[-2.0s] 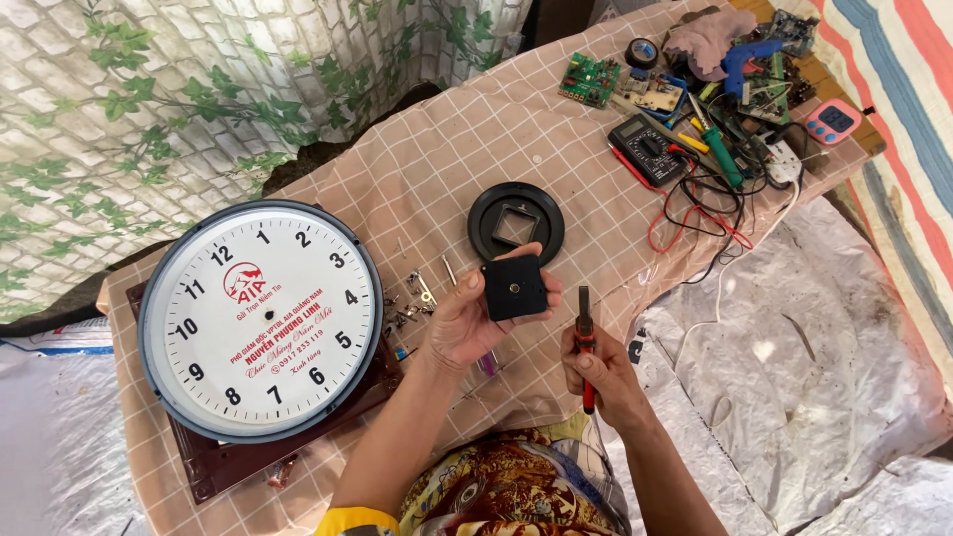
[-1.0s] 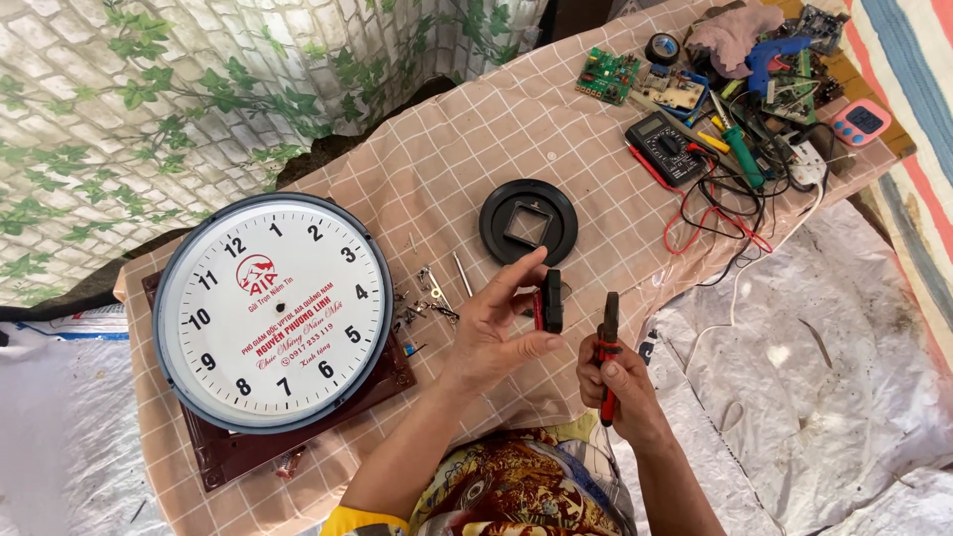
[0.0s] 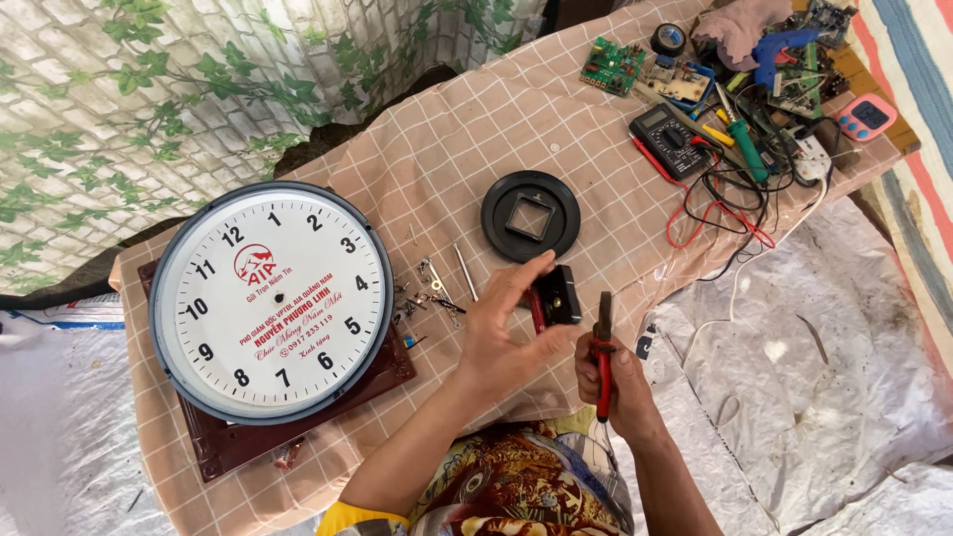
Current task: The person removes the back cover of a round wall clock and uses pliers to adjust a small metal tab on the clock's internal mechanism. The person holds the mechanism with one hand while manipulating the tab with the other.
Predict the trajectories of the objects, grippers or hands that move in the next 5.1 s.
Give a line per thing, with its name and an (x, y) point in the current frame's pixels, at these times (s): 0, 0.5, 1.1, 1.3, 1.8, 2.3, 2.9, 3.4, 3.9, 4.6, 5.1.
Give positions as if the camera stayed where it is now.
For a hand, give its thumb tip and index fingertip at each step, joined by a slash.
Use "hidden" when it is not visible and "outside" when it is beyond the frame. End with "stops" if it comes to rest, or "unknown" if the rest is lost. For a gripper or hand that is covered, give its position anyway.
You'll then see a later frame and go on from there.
red and black pliers: (603, 345) (584, 353) (582, 351) (580, 350) (577, 346) (577, 344) (579, 331) (583, 331) (585, 334) stops
left hand: (584, 335)/(549, 255) (536, 299)/(557, 269) (544, 305)/(562, 269) (543, 307)/(563, 268) (552, 309)/(567, 265) (561, 295)/(572, 249) (557, 283)/(581, 256) (550, 283)/(574, 256) (566, 345)/(567, 262) (569, 350)/(565, 260) (542, 293)/(572, 265)
right hand: (625, 345)/(583, 350) (593, 361)/(578, 363) (593, 363)/(582, 363) (592, 360)/(580, 362) (557, 379)/(574, 353) (546, 373)/(568, 357) (558, 365)/(583, 338) (553, 354)/(580, 328) (566, 362)/(578, 344) stops

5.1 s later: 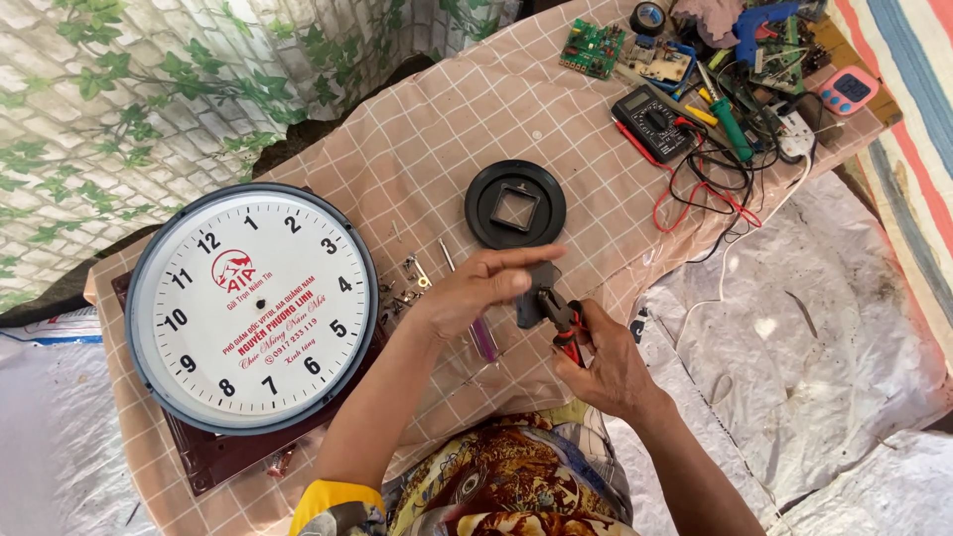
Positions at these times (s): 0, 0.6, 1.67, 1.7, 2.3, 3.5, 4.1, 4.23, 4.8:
black square clock mechanism: (535, 293) (534, 288) (528, 291) (532, 289) (524, 297) (519, 297) stops
red and black pliers: (567, 328) (566, 328) (562, 325) (563, 324) (557, 327) (552, 326) stops
left hand: (525, 285)/(556, 255) (550, 335)/(543, 245) (509, 278)/(545, 251) (507, 286)/(541, 241) (513, 268)/(548, 267) (499, 270)/(536, 277) (498, 277)/(532, 277) (494, 273)/(532, 262) (493, 268)/(536, 276)

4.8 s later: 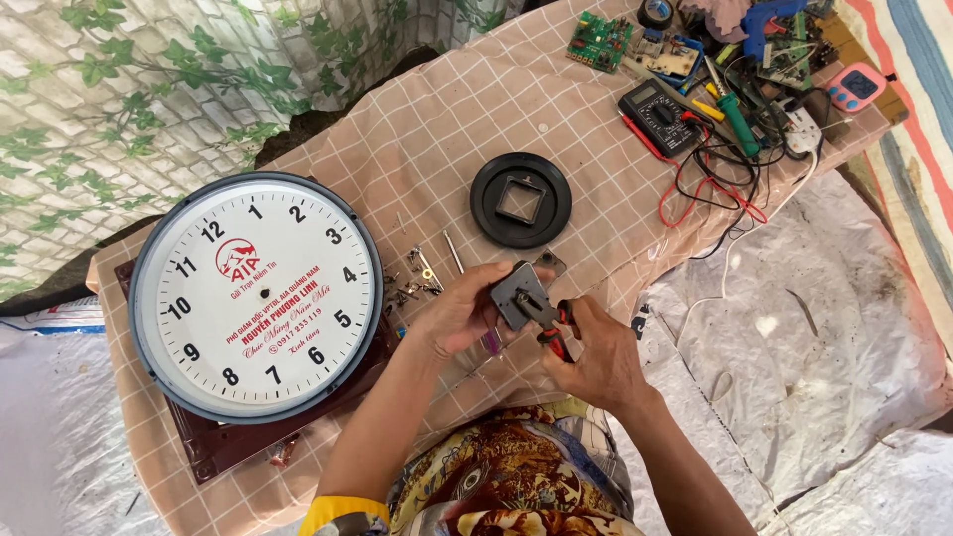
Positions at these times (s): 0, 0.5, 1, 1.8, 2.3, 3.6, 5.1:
left hand: (498, 262)/(541, 271) (509, 277)/(541, 263) (520, 305)/(529, 252) (504, 267)/(535, 264) (518, 301)/(528, 254) (503, 280)/(532, 256) (492, 274)/(519, 273)

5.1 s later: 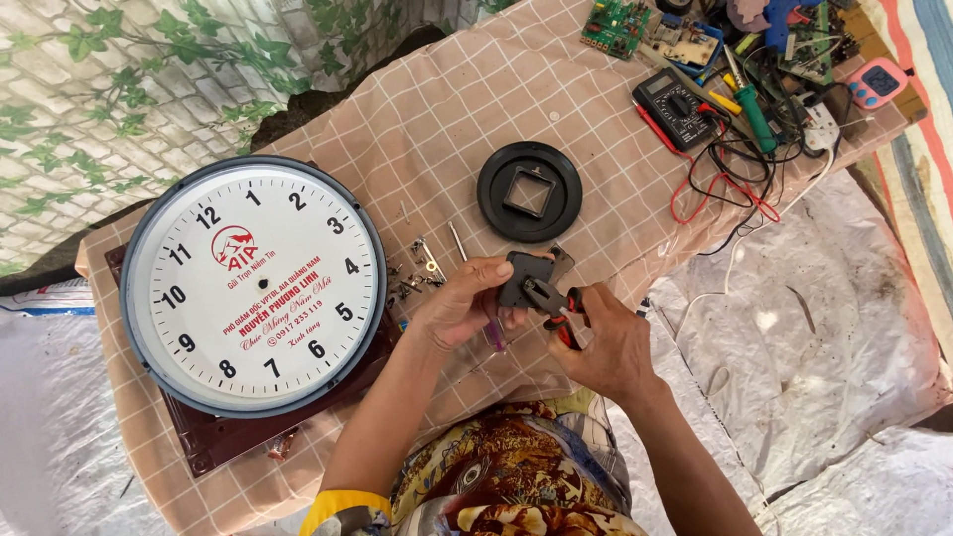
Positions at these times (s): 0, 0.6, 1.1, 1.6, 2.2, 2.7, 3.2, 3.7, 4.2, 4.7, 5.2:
black square clock mechanism: (526, 281) (516, 287) (512, 292) (513, 293) (520, 302) (533, 313) (536, 315) stops
red and black pliers: (563, 311) (569, 325) (594, 280) (592, 250) stops
left hand: (499, 268)/(527, 268) (495, 285)/(528, 249) (477, 275)/(531, 263) (484, 298)/(519, 253) (525, 347)/(516, 263) (540, 355)/(527, 276) (542, 360)/(532, 277) (541, 364)/(532, 279) (527, 355)/(529, 272) (538, 364)/(531, 279) (524, 341)/(530, 276)
right hand: (556, 326)/(575, 314) (569, 329)/(567, 332) (608, 288)/(592, 284) (608, 268)/(608, 253) (602, 267)/(607, 245) (548, 316)/(554, 307) (546, 311)/(549, 309) (546, 313)/(547, 315) (545, 323)/(549, 311) (549, 317)/(549, 314) (564, 316)/(561, 319)

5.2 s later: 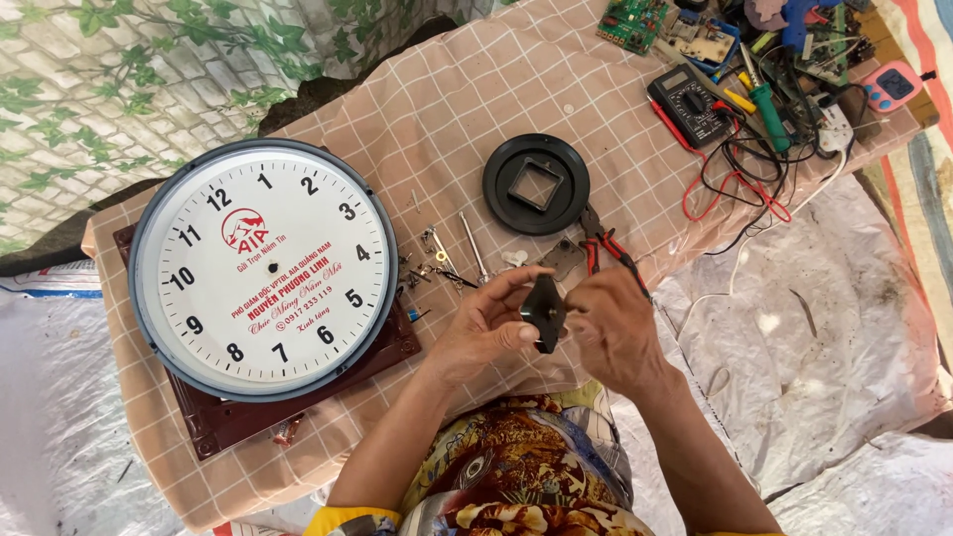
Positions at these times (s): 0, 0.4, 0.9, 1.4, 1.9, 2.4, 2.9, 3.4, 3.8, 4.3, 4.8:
black square clock mechanism: (543, 313) (506, 266) (523, 255) (523, 261) (524, 269) (521, 272) (517, 273) (527, 274) (532, 279) (525, 278) (522, 302)
red and black pliers: (599, 241) (597, 243) (620, 242) (570, 300) (554, 305) (549, 308) (547, 313) (557, 323) (560, 323) (561, 327) (561, 336)
left hand: (536, 332)/(542, 267) (490, 276)/(500, 233) (506, 263)/(524, 220) (502, 266)/(525, 222) (504, 272)/(527, 232) (512, 279)/(526, 242) (517, 291)/(521, 242) (541, 321)/(527, 245) (548, 323)/(531, 249) (529, 306)/(521, 242) (511, 296)/(538, 274)
right hand: (575, 309)/(571, 312) (611, 280)/(622, 264) (640, 274)/(647, 258) (603, 318)/(593, 303) (584, 328)/(575, 313) (570, 326)/(562, 300) (546, 366)/(557, 307) (558, 382)/(549, 322) (562, 389)/(547, 327) (588, 346)/(556, 319) (566, 362)/(573, 325)

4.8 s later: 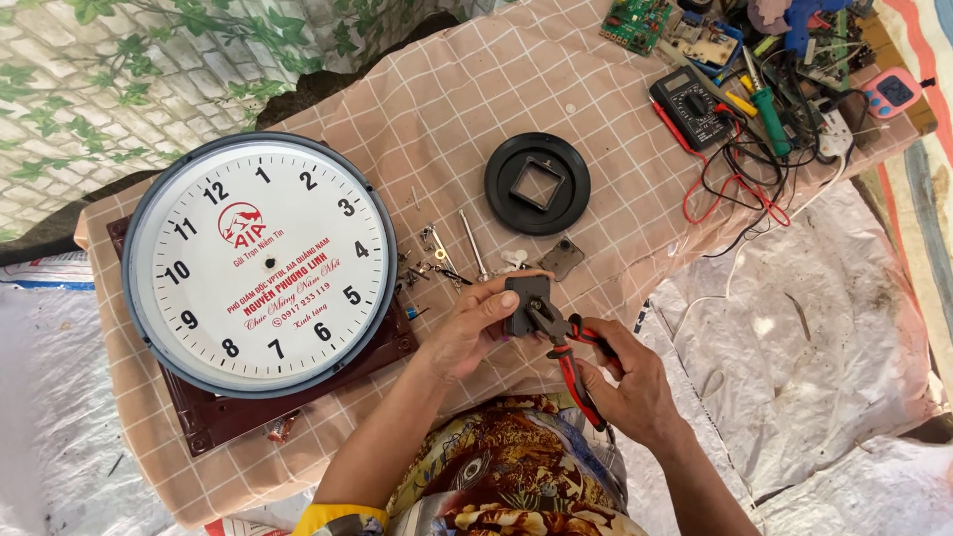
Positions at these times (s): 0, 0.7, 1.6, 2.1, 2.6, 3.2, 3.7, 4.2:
black square clock mechanism: (527, 305) (526, 308) (527, 312) (520, 307) (519, 302) (515, 291) (523, 251) (543, 217)
red and black pliers: (566, 341) (558, 343) (560, 349) (555, 349) (553, 350) (573, 342) (639, 218) (628, 204)
left hand: (517, 300)/(543, 277) (511, 296)/(542, 288) (523, 314)/(541, 285) (522, 323)/(533, 276) (530, 335)/(526, 269) (501, 290)/(522, 255) (541, 281)/(522, 224) (567, 244)/(540, 185)
right hand: (569, 366)/(577, 329) (554, 389)/(571, 332) (550, 397)/(556, 350) (542, 398)/(546, 353) (541, 397)/(543, 359) (586, 348)/(561, 344) (654, 239)/(648, 231) (642, 226)/(647, 209)

